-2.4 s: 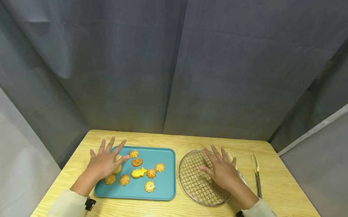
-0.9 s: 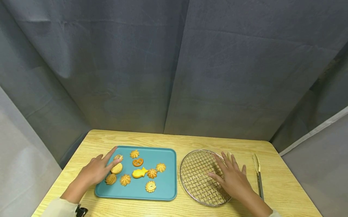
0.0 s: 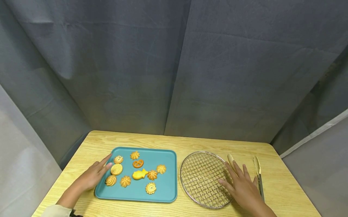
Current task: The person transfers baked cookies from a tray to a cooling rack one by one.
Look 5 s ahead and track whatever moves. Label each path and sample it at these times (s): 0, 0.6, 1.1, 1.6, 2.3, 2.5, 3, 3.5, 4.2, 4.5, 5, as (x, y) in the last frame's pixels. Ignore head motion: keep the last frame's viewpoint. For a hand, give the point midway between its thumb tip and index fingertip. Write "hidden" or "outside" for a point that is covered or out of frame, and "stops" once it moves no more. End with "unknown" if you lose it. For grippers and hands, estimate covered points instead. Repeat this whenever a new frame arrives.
left hand: (118, 157) (117, 161) (116, 163) stops
right hand: (225, 169) (234, 171) (242, 173) (249, 173) (252, 175) (252, 175) (254, 175) (258, 172) (260, 170) (259, 170) (256, 171)

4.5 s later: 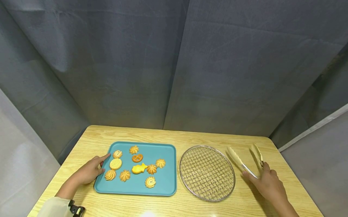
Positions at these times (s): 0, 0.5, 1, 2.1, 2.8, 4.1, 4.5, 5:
metal tongs with cream tips: (254, 168) (251, 168) (248, 169) (242, 168) (236, 168) (225, 168) (220, 170) (214, 171)
right hand: (259, 164) (255, 165) (252, 165) (244, 165) (240, 166) (229, 167) (224, 168) (218, 170)

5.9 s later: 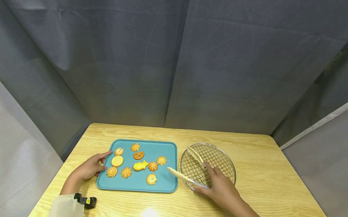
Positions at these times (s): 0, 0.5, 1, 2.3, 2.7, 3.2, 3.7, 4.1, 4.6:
metal tongs with cream tips: (198, 172) (190, 176) (185, 180) (176, 183) (174, 185) (174, 186) (175, 185) (177, 184) (180, 183)
pale round ridged cookie with dark specks: (152, 179) (152, 179) (152, 179) (153, 177) (153, 176) (153, 176) (154, 175) (155, 174) (159, 173)
right hand: (204, 172) (196, 176) (190, 180) (182, 182) (180, 186) (180, 185) (181, 185) (183, 183) (187, 183)

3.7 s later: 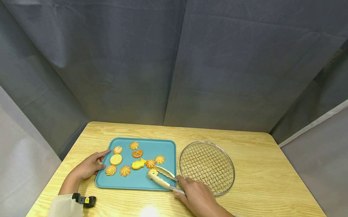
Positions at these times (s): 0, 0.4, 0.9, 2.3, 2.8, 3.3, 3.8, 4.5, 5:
metal tongs with cream tips: (174, 183) (176, 182) (179, 181) (191, 176) (196, 173) (201, 168) (205, 168) (208, 166) (208, 166)
pale round ridged cookie with dark specks: (153, 174) (154, 172) (158, 171) (172, 163) (177, 159) (183, 155) (187, 153) (191, 152) (191, 152)
right hand: (180, 183) (182, 182) (186, 181) (198, 175) (202, 173) (206, 169) (210, 167) (213, 167) (213, 167)

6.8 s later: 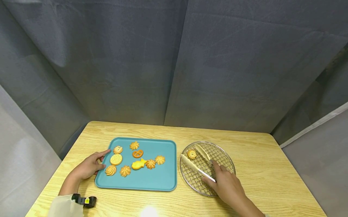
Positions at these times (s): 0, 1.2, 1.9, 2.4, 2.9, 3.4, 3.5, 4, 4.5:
metal tongs with cream tips: (205, 166) (195, 166) (187, 166) (183, 166) (180, 166) stops
right hand: (212, 166) (201, 166) (193, 165) (190, 165) (187, 165) stops

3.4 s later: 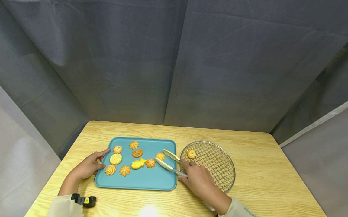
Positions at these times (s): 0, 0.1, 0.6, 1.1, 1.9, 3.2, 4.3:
metal tongs with cream tips: (177, 166) (177, 166) (178, 166) (179, 166) (183, 165) (199, 162) (212, 160)
golden star-shaped piped cookie: (160, 156) (160, 156) (160, 156) (160, 155) (164, 155) (180, 148) (194, 146)
right hand: (185, 166) (185, 166) (184, 166) (185, 165) (189, 165) (203, 163) (216, 161)

